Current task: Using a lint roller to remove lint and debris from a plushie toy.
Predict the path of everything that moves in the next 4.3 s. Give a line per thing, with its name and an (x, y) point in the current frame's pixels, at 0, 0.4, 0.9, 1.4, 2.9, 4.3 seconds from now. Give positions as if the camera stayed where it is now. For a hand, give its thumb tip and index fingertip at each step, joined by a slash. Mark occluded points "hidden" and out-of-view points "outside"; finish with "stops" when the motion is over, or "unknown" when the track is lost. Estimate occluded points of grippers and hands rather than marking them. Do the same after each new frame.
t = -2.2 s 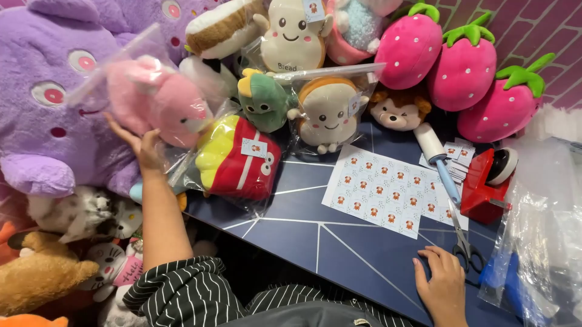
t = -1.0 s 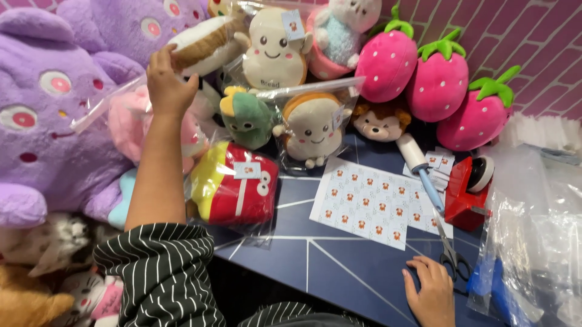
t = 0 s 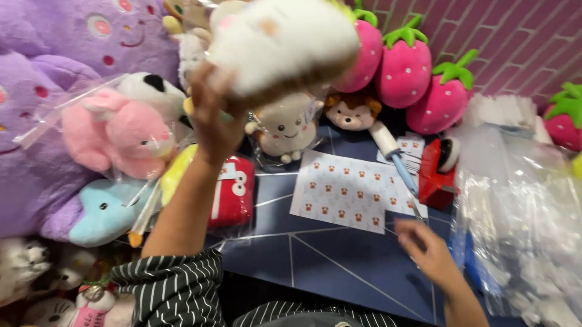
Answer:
white bear sandwich plushie: (284, 47) (374, 177) (361, 176) (324, 149) (331, 159) (333, 168)
lint roller with blue handle: (389, 148) (389, 148) (389, 148) (389, 148) (341, 179) (386, 151)
left hand: (230, 94)/(231, 72) (319, 192)/(317, 177) (326, 191)/(331, 173) (300, 178)/(317, 157) (323, 205)/(311, 165) (322, 185)/(315, 164)
right hand: (402, 239)/(396, 229) (401, 189)/(407, 172) (412, 178)/(413, 156) (438, 219)/(442, 210) (364, 200)/(363, 199) (386, 180)/(385, 182)

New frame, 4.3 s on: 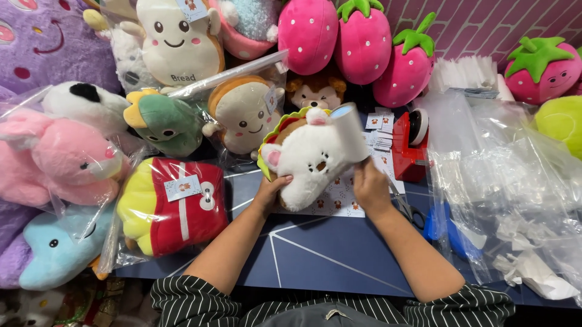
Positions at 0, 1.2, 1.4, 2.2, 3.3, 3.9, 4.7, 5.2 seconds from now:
white bear sandwich plushie: (305, 159) (309, 147) (308, 160) (318, 173) (296, 142) (302, 147) (305, 148) (312, 158)
lint roller with blue handle: (351, 136) (309, 173) (352, 133) (373, 124) (303, 181) (313, 171) (320, 166) (391, 120)
left hand: (295, 177)/(287, 157) (298, 187)/(282, 150) (301, 189)/(286, 151) (293, 188)/(290, 162) (278, 169)/(277, 154) (267, 158)/(286, 158) (284, 161)/(296, 161) (286, 165)/(294, 163)
right hand: (356, 165)/(356, 167) (332, 187)/(334, 189) (361, 161)/(360, 168) (383, 152)/(380, 154) (334, 197)/(331, 197) (332, 183)/(333, 186) (334, 183)/(338, 187) (383, 146)/(374, 156)

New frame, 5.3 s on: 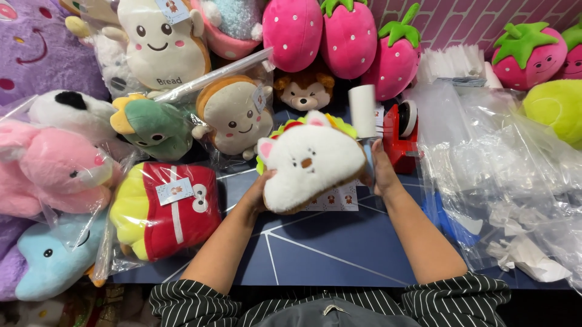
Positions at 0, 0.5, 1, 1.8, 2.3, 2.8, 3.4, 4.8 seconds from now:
white bear sandwich plushie: (312, 163) (290, 149) (274, 145) (294, 161) (291, 160) (291, 162) (295, 184) (308, 177)
lint roller with blue handle: (364, 115) (356, 130) (304, 175) (346, 138) (337, 135) (315, 170) (332, 146) (375, 119)
left hand: (280, 165)/(287, 162) (270, 173)/(297, 158) (264, 160)/(283, 157) (265, 161)/(288, 161) (239, 174)/(266, 173) (227, 196)/(257, 192) (226, 196)/(261, 191) (266, 190)/(288, 157)
right hand: (378, 137)/(359, 156) (320, 171)/(335, 157) (327, 182)/(334, 187) (359, 162)/(353, 170) (351, 162)/(344, 172) (332, 180)/(335, 184) (347, 165)/(347, 173) (342, 159)/(359, 157)

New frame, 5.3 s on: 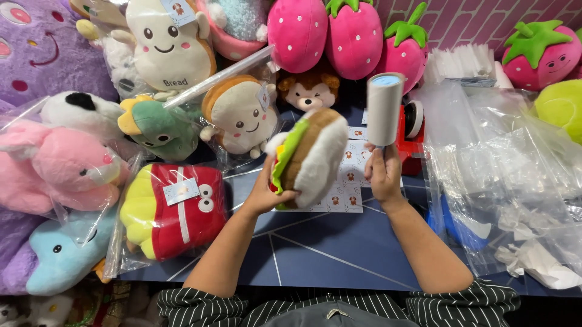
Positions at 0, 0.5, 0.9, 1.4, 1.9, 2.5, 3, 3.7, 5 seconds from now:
white bear sandwich plushie: (307, 159) (300, 145) (299, 145) (298, 146) (293, 159) (291, 154) (289, 163) (286, 165) (300, 166)
lint roller with blue handle: (384, 113) (322, 157) (315, 172) (323, 162) (325, 151) (297, 185) (328, 155) (313, 190) (337, 132)
left hand: (301, 197)/(283, 147) (295, 192)/(276, 148) (296, 193)/(274, 148) (294, 190)/(275, 151) (279, 185)/(279, 163) (273, 177)/(276, 160) (272, 177)/(280, 161) (267, 186)/(276, 165) (306, 188)/(309, 172)
right hand: (379, 144)/(367, 148) (343, 169)/(348, 173) (338, 177)/(342, 180) (343, 174)/(348, 181) (343, 178)/(343, 179) (325, 195)/(328, 196) (346, 176)/(345, 180) (328, 190)/(332, 199) (356, 159)/(355, 160)

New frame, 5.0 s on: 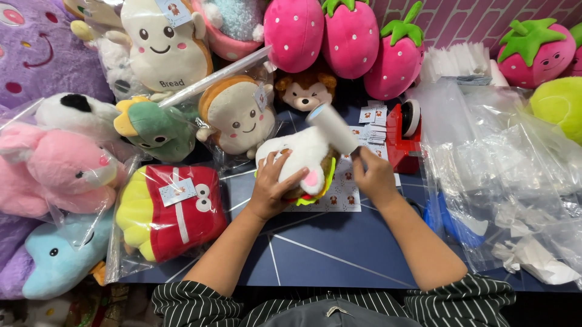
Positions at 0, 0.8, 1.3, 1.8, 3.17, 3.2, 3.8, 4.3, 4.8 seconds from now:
white bear sandwich plushie: (298, 165) (322, 155) (291, 149) (295, 149) (296, 146) (295, 147) (293, 143) (296, 143) (299, 146)
lint roller with blue handle: (335, 131) (381, 109) (337, 135) (329, 141) (366, 124) (355, 131) (324, 147) (346, 124) (348, 125)
left hand: (305, 187)/(308, 171) (272, 162)/(269, 148) (285, 170)/(267, 149) (285, 173)/(276, 155) (268, 157)/(285, 156) (268, 157)/(285, 156) (268, 154)/(289, 155) (272, 159)/(286, 158) (282, 165)/(286, 159)
right hand: (355, 158)/(354, 159) (366, 153)/(368, 141) (352, 166)/(346, 171) (340, 172)/(338, 172) (368, 153)/(363, 155) (365, 156)/(361, 157) (337, 166)/(338, 167) (354, 156)/(345, 160) (349, 157)/(341, 159)

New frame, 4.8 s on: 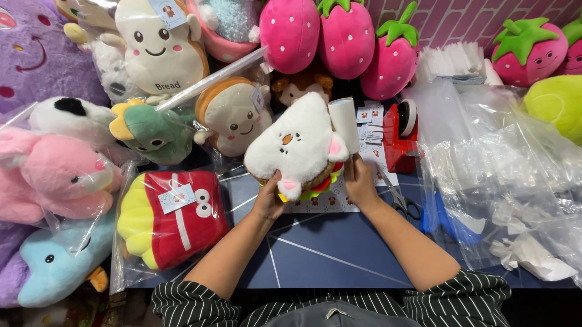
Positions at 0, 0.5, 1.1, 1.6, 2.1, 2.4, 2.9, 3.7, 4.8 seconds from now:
lint roller with blue handle: (345, 127) (333, 135) (345, 131) (340, 135) (346, 131) (329, 140) (355, 130) (333, 133) (321, 161)
left hand: (279, 168)/(283, 162) (279, 166)/(285, 160) (300, 176)/(276, 154) (300, 184)/(277, 155) (299, 185)/(286, 162) (289, 181)/(274, 159) (304, 191)/(291, 170) (302, 163)/(276, 153) (280, 154)/(300, 156)
right hand: (346, 159)/(339, 161) (346, 162)/(348, 162) (349, 162)/(346, 161) (347, 166)/(344, 166) (351, 159)/(351, 159) (346, 165)/(343, 168) (334, 163)/(339, 154) (348, 164)/(354, 156) (336, 174)/(338, 179)

